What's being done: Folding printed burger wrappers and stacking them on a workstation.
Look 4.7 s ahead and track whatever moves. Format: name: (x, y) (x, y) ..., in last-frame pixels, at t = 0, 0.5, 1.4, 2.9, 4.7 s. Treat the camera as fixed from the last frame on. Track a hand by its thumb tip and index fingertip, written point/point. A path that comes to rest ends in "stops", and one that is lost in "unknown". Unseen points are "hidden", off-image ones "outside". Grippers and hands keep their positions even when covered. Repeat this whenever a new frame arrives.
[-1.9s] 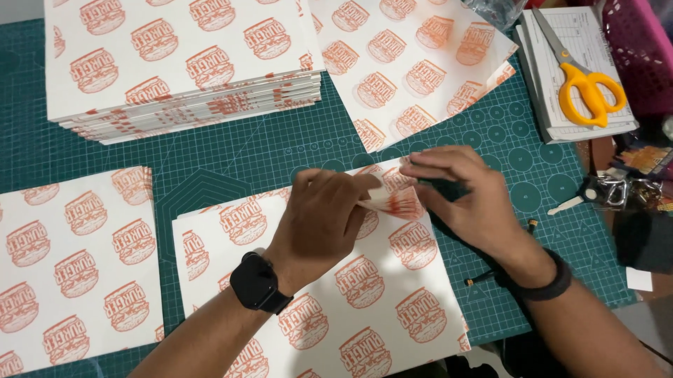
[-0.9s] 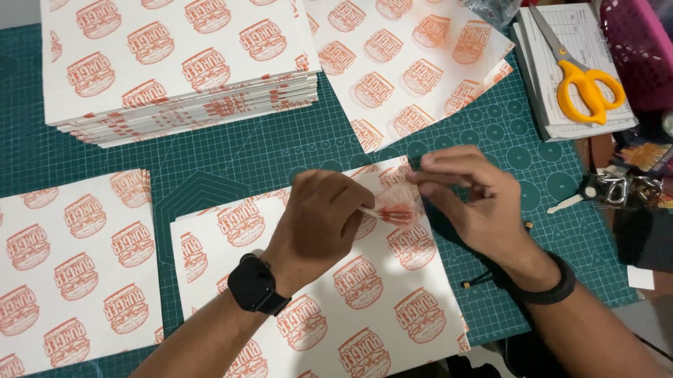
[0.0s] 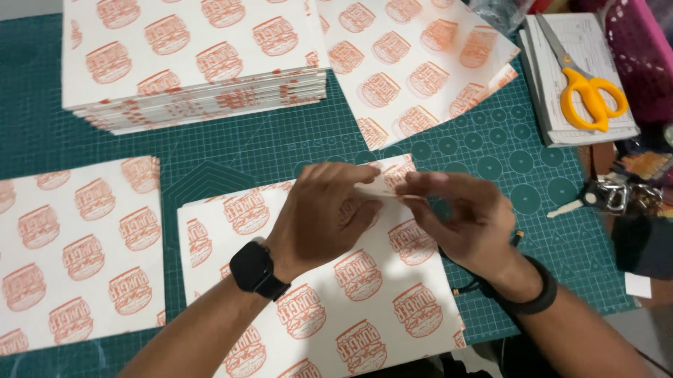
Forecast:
batch of burger-print wrappers: (324, 279) (316, 285) (379, 185) (43, 257) (55, 278)
left hand: (371, 200)/(378, 180) (360, 213)/(376, 211) outside outside outside
right hand: (410, 209)/(429, 175) (417, 231)/(406, 194) (460, 149)/(454, 133) (79, 226)/(72, 206) (100, 216)/(118, 190)

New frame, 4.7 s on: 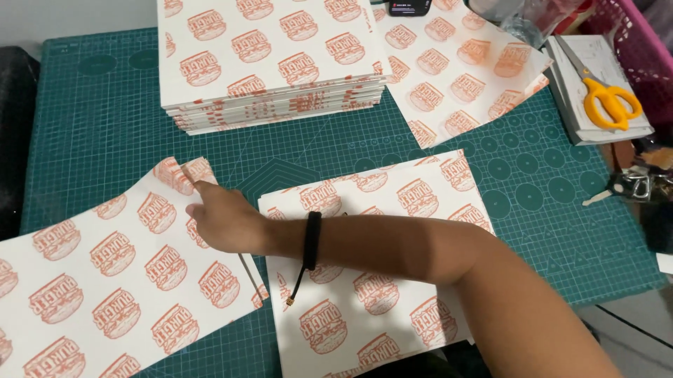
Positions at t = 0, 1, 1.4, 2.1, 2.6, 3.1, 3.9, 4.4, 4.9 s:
batch of burger-print wrappers: (121, 281) (104, 280) (79, 273) outside (7, 272) (1, 274) (41, 203) (288, 90) outside
thin pile of burger-print wrappers: (137, 289) (124, 286) (83, 278) outside outside outside (43, 253) (287, 90) hidden
left hand: (2, 296)/(10, 287) outside/(5, 331) unknown
right hand: (192, 214)/(196, 193) (191, 208)/(199, 187) (142, 206)/(162, 179) (160, 158)/(157, 126) (144, 172)/(136, 146) (180, 174)/(176, 161) (144, 52)/(135, 4) (391, 46)/(390, 18) outside

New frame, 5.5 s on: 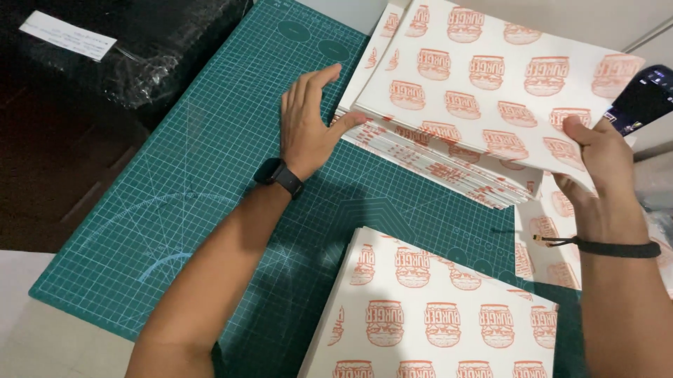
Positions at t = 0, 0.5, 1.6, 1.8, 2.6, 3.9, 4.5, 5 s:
batch of burger-print wrappers: (489, 84) (474, 91) (475, 86) (475, 88) (473, 89) (480, 91) (469, 98) (467, 104)
left hand: (367, 118)/(338, 69) (364, 116)/(356, 90) (366, 119)/(360, 84) (367, 118)/(359, 84) (365, 119)/(366, 92) (368, 117)/(366, 88) (368, 117)/(364, 94) (368, 115)/(365, 88)
right hand: (565, 123)/(571, 111) (549, 118)/(551, 113) (554, 115)/(559, 111) (553, 115)/(558, 115) (549, 113)/(552, 109) (500, 174)/(508, 172) (493, 182)/(511, 173) (490, 186)/(510, 174)

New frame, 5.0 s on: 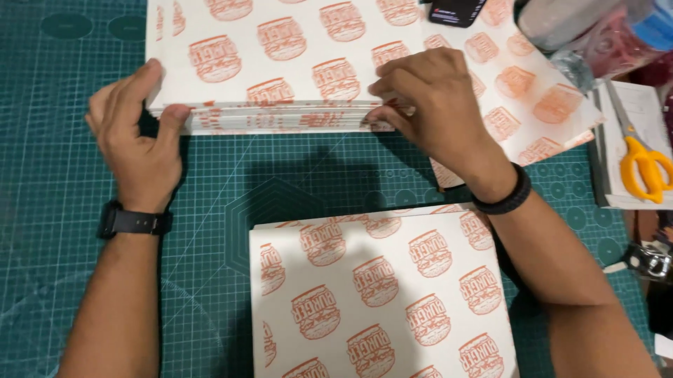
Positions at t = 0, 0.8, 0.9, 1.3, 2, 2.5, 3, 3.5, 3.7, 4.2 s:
left hand: (185, 101)/(158, 69) (187, 103)/(155, 66) (188, 102)/(159, 67) (187, 102)/(162, 70) (188, 101)/(172, 91) (208, 114)/(202, 103) (204, 113)/(204, 105) (206, 112)/(210, 107) (204, 112)/(213, 107) (213, 125)/(199, 102)
right hand: (366, 115)/(378, 93) (366, 105)/(379, 91) (367, 106)/(379, 90) (368, 104)/(376, 90) (366, 107)/(382, 90) (368, 106)/(380, 91) (370, 110)/(381, 91) (365, 108)/(383, 92) (366, 110)/(382, 94) (626, 165)/(644, 150)

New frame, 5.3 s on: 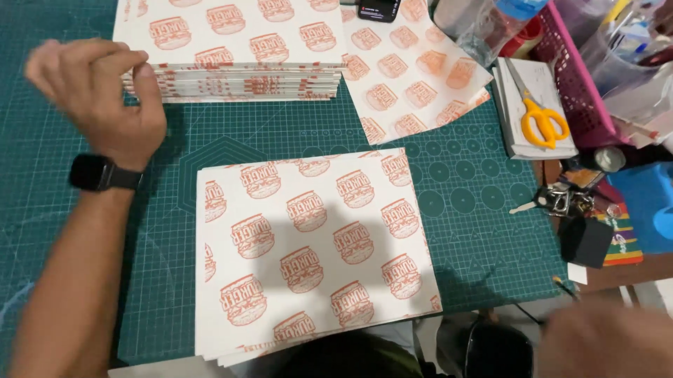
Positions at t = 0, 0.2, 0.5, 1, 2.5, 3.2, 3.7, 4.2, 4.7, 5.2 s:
left hand: (143, 65)/(143, 61) (289, 141)/(298, 154) (376, 163)/(374, 157) (371, 177)/(367, 154) (363, 182)/(375, 177) (356, 181)/(372, 182) (350, 183)/(370, 178) (359, 170)/(374, 172) (356, 171)/(376, 171) (358, 184)/(371, 179)
right hand: (561, 284)/(572, 307) (434, 163)/(442, 151) (407, 167)/(424, 143) (404, 171)/(411, 158) (413, 165)/(419, 146) (406, 171)/(413, 158) (409, 168)/(416, 159) (419, 163)/(420, 152) (410, 164)/(413, 150) (407, 165)/(411, 145)

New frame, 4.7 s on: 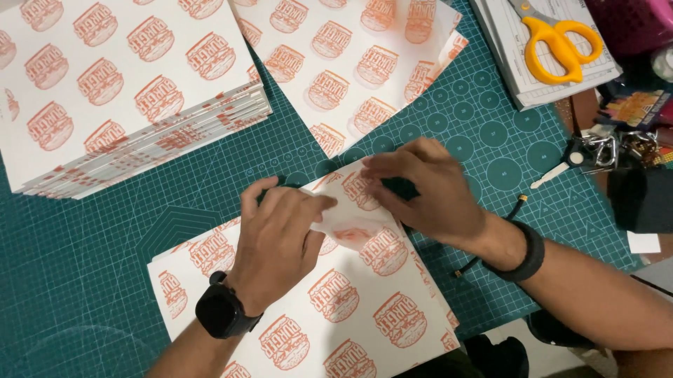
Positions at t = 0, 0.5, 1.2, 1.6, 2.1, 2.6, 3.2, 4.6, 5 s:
left hand: (306, 217)/(330, 210) (321, 221)/(333, 212) (322, 221)/(330, 216) (317, 219)/(331, 217) (317, 219)/(332, 219) (317, 221)/(330, 222) (310, 218)/(325, 222) (317, 216)/(330, 219) (317, 216)/(326, 219)
right hand: (370, 186)/(367, 170) (369, 184)/(365, 161) (363, 196)/(363, 177) (363, 195)/(363, 176) (368, 186)/(366, 163) (368, 184)/(368, 162) (368, 189)/(369, 167) (365, 200)/(365, 174) (373, 192)/(369, 166)

